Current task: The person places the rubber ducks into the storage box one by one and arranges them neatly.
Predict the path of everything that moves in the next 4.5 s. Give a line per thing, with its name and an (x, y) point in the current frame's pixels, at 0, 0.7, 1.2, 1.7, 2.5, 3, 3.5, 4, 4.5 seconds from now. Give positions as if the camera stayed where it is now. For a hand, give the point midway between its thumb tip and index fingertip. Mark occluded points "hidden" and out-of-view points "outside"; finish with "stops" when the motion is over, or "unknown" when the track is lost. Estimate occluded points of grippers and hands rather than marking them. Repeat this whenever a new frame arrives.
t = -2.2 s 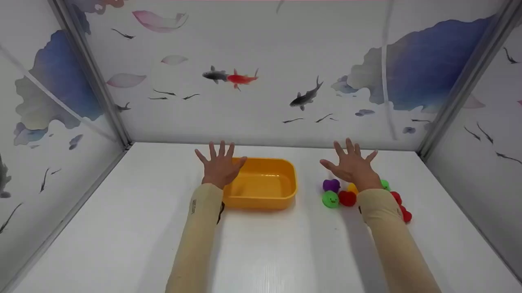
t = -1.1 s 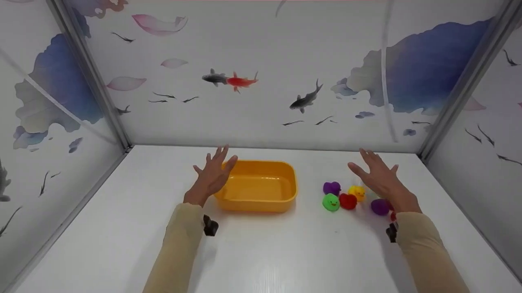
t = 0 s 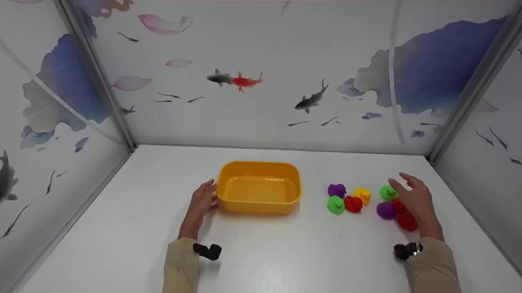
green rubber duck: (388, 193) (388, 193) (388, 192) (389, 191) (375, 175) (350, 178) (329, 174) (303, 167) (284, 162)
right hand: (397, 176) (394, 187) (394, 190) (394, 188) (379, 172) (353, 174) (332, 172) (307, 164) (288, 160)

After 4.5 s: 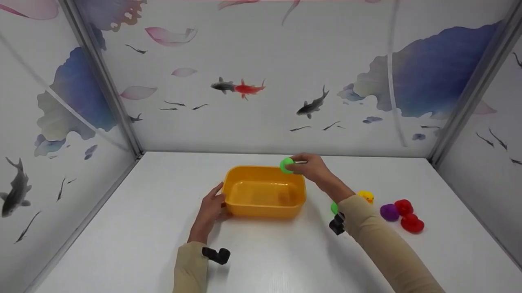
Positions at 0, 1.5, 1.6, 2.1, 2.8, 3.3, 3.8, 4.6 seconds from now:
green rubber duck: (287, 166) (244, 177) (244, 178) (243, 182) stops
right hand: (291, 164) (249, 176) (249, 176) (247, 179) (249, 183) (263, 173) (286, 170) (344, 170)

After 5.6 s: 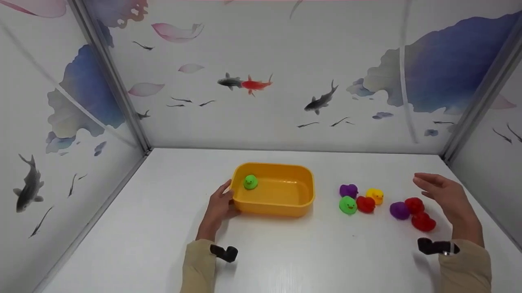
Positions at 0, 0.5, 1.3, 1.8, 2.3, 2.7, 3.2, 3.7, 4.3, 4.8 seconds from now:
red rubber duck: (414, 206) (414, 206) (414, 206) (413, 203) (418, 186) (404, 177) (373, 172) (346, 174) (313, 173) (294, 179)
right hand: (415, 177) (419, 188) (417, 199) (418, 199) (420, 182) (406, 174) (376, 168) (350, 170) (314, 171) (295, 176)

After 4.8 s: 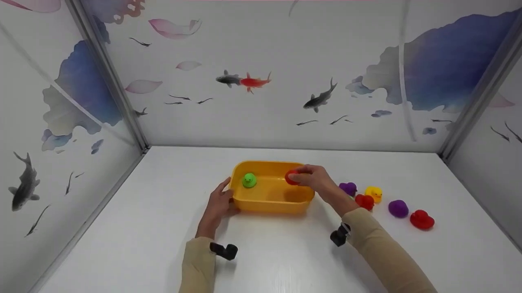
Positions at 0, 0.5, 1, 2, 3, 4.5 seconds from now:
red rubber duck: (293, 177) (279, 178) (269, 182) (265, 181) stops
right hand: (294, 174) (280, 175) (269, 180) (266, 180) (274, 175) (345, 166)

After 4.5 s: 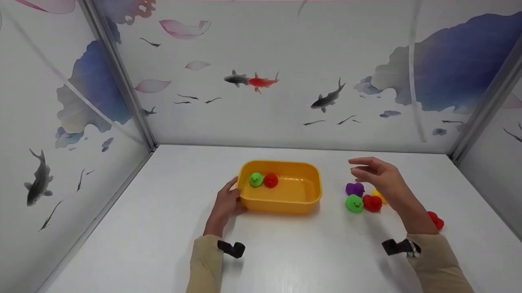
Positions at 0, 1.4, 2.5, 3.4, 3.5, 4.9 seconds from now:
purple rubber duck: (407, 210) (407, 210) (406, 210) (406, 206) (406, 205) (380, 181)
right hand: (353, 166) (413, 186) (409, 204) (408, 202) (408, 201) (382, 177)

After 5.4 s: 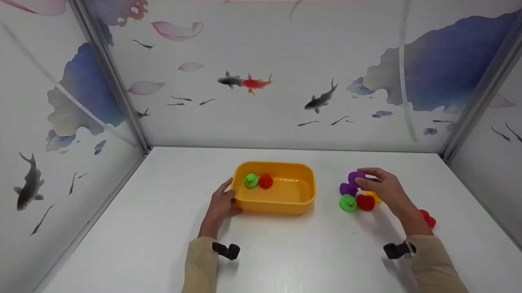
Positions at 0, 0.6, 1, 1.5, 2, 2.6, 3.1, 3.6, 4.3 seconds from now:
purple rubber duck: (356, 179) (328, 176) (313, 176) (302, 172) (293, 174) (282, 173) (281, 176) (280, 182) (279, 182)
right hand: (360, 175) (330, 174) (315, 175) (304, 170) (296, 173) (286, 173) (284, 175) (284, 181) (284, 173)

